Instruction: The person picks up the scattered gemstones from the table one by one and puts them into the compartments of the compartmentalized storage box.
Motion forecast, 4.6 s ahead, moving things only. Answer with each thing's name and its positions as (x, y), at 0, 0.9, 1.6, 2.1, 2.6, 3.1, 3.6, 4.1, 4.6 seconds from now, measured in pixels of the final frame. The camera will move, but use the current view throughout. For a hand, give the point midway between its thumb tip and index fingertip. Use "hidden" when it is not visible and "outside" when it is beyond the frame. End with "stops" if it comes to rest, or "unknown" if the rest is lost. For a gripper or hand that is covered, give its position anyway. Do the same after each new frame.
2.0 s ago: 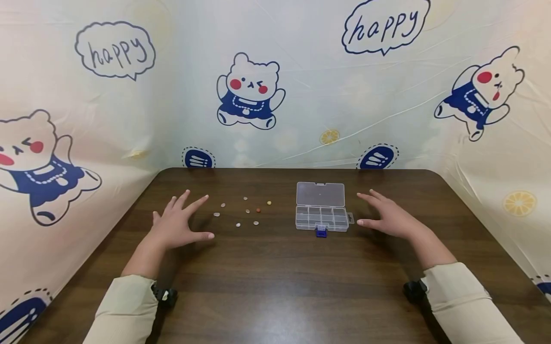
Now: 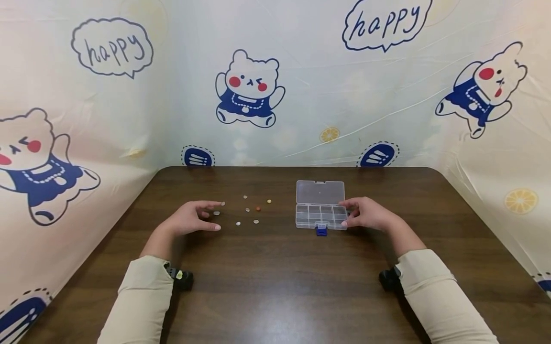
small pale translucent gemstone: (216, 213) (216, 213) (217, 214) (216, 213) (220, 212) (228, 210) (242, 208) (252, 206) (263, 205)
left hand: (212, 215) (209, 216) (209, 217) (207, 216) (211, 214) (220, 212) (234, 209) (245, 207) (256, 207)

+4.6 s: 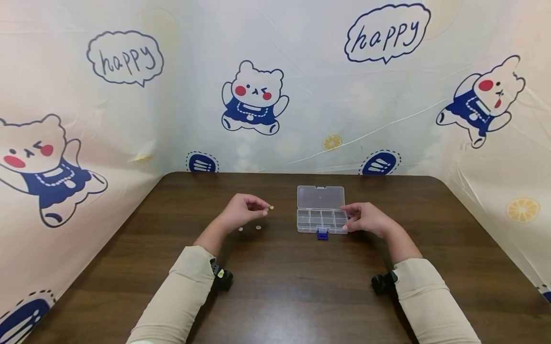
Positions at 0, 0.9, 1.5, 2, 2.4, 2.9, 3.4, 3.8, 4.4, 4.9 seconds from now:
small pale translucent gemstone: (266, 210) (281, 206) (290, 206) (296, 206) (300, 205) (302, 207) (302, 210) (302, 213) stops
left hand: (259, 212) (274, 208) (283, 208) (289, 208) (293, 206) (295, 209) (295, 212) (294, 213) (294, 209) (289, 209)

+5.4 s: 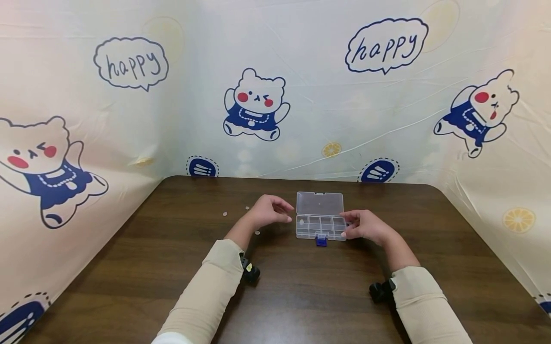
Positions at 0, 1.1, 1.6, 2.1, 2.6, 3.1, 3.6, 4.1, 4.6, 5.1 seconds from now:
small white gemstone: hidden hidden (239, 234) (239, 234) (239, 234) (239, 234) (239, 234) (241, 234) (242, 230) (249, 222)
left hand: (283, 215) (270, 218) (260, 220) (249, 223) (241, 225) (234, 232) (233, 236) (233, 237) (235, 233) (242, 225)

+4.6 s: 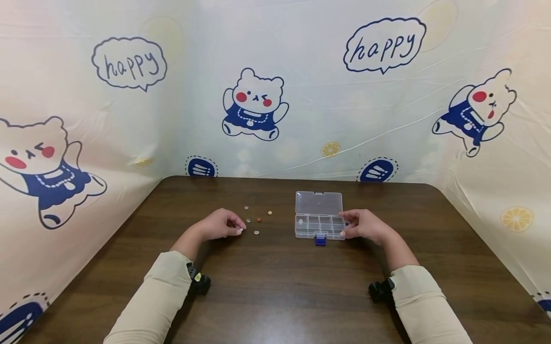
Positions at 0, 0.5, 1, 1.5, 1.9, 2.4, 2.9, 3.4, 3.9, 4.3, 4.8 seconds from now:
small white gemstone: (241, 230) (248, 222) (252, 218) (258, 217) (259, 217) (267, 218) (278, 218) (286, 218) (294, 218) (300, 221) (303, 224)
left hand: (234, 232) (241, 225) (246, 219) (251, 218) (253, 218) (260, 219) (272, 219) (279, 219) (287, 220) (293, 223) (296, 226)

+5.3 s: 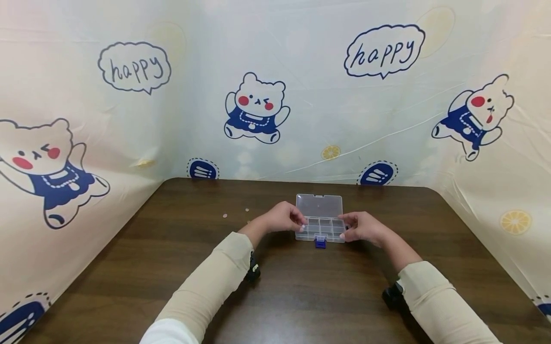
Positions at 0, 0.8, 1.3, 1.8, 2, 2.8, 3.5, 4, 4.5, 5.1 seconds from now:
left hand: (296, 230) (290, 226) (283, 221) (270, 217) (266, 216) (246, 215) (230, 217) (221, 216) stops

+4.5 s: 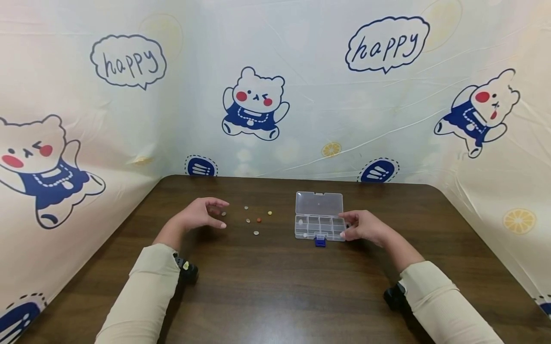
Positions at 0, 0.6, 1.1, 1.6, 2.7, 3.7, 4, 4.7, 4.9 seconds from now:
small pale pink gemstone: (224, 213) (224, 213) (225, 213) (225, 214) (227, 212) (235, 213) (239, 213) (250, 211) (253, 211)
left hand: (218, 215) (216, 215) (217, 217) (217, 218) (219, 214) (227, 214) (231, 215) (242, 213) (245, 212)

